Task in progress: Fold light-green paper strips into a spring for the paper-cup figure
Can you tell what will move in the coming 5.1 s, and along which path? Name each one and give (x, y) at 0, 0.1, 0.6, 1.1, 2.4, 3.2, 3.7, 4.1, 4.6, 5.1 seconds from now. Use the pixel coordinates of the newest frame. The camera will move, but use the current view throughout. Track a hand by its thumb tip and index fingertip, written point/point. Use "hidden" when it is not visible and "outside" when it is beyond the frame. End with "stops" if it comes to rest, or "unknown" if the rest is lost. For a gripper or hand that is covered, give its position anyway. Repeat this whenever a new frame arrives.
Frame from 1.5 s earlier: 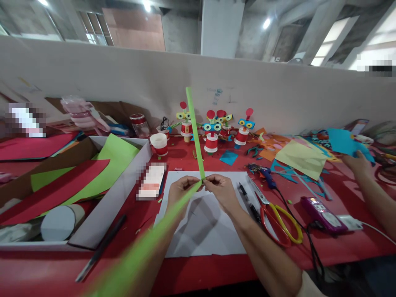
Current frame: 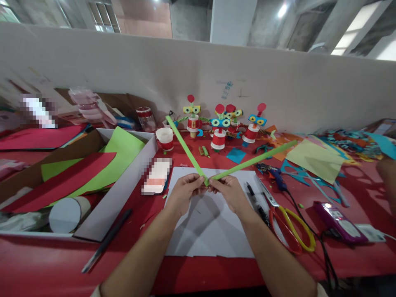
joined light-green paper strips: (207, 181) (207, 181) (209, 178) (211, 176) (207, 178) (208, 177) (207, 176) (197, 171) stops
left hand: (208, 179)/(205, 182) (209, 180)/(206, 181) (209, 180)/(206, 178) (208, 179)/(205, 177) (208, 180)/(205, 181) (208, 179)/(206, 178) (208, 178)/(205, 179) (198, 174)/(195, 174) (199, 177)/(199, 177) (197, 175)/(196, 175)
right hand: (208, 180)/(207, 184) (209, 179)/(208, 185) (210, 179)/(211, 182) (210, 180)/(211, 176) (208, 182)/(208, 181) (210, 182)/(208, 175) (209, 181)/(209, 174) (198, 175)/(198, 175) (200, 177)/(200, 179) (198, 176)/(196, 173)

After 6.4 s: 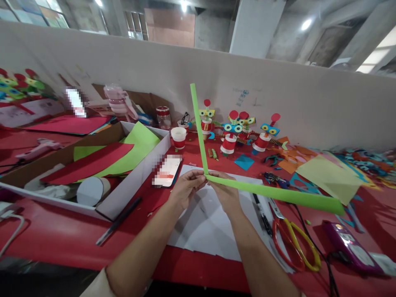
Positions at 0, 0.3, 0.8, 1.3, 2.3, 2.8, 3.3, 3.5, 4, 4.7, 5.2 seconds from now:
right hand: (206, 178)/(205, 176) (207, 176)/(204, 175) (202, 179)/(201, 176) (207, 176)/(206, 181) (210, 178)/(209, 178) (204, 178)/(203, 180) (207, 177)/(207, 185) (207, 177)/(207, 185) (203, 179)/(204, 173) (205, 179)/(203, 174) (206, 178)/(203, 177)

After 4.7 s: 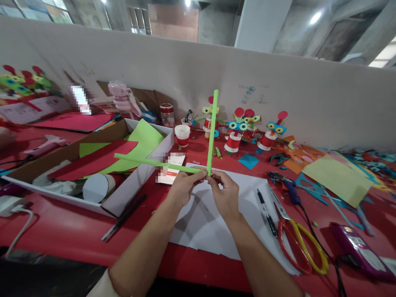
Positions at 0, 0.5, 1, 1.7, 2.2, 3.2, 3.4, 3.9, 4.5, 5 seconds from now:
left hand: (208, 172)/(206, 173) (209, 173)/(206, 171) (208, 174)/(201, 166) (210, 175)/(211, 169) (212, 178)/(212, 172) (208, 170)/(203, 176) (209, 170)/(203, 175) (209, 175)/(202, 177) (208, 174)/(204, 175) (211, 176)/(208, 174)
right hand: (209, 177)/(208, 173) (210, 177)/(208, 176) (208, 177)/(209, 176) (212, 174)/(213, 174) (213, 174)/(215, 175) (208, 176)/(208, 178) (209, 176)/(208, 178) (211, 176)/(211, 180) (209, 176)/(208, 176) (215, 174)/(214, 177)

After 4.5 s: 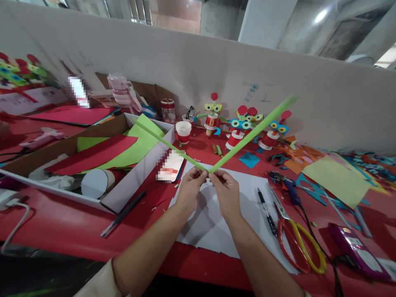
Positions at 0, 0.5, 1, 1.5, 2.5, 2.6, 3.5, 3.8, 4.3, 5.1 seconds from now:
left hand: (210, 172)/(206, 173) (213, 175)/(209, 172) (214, 176)/(208, 171) (211, 172)/(207, 165) (209, 171)/(204, 171) (210, 171)/(205, 172) (210, 173)/(203, 175) (213, 173)/(208, 174) stops

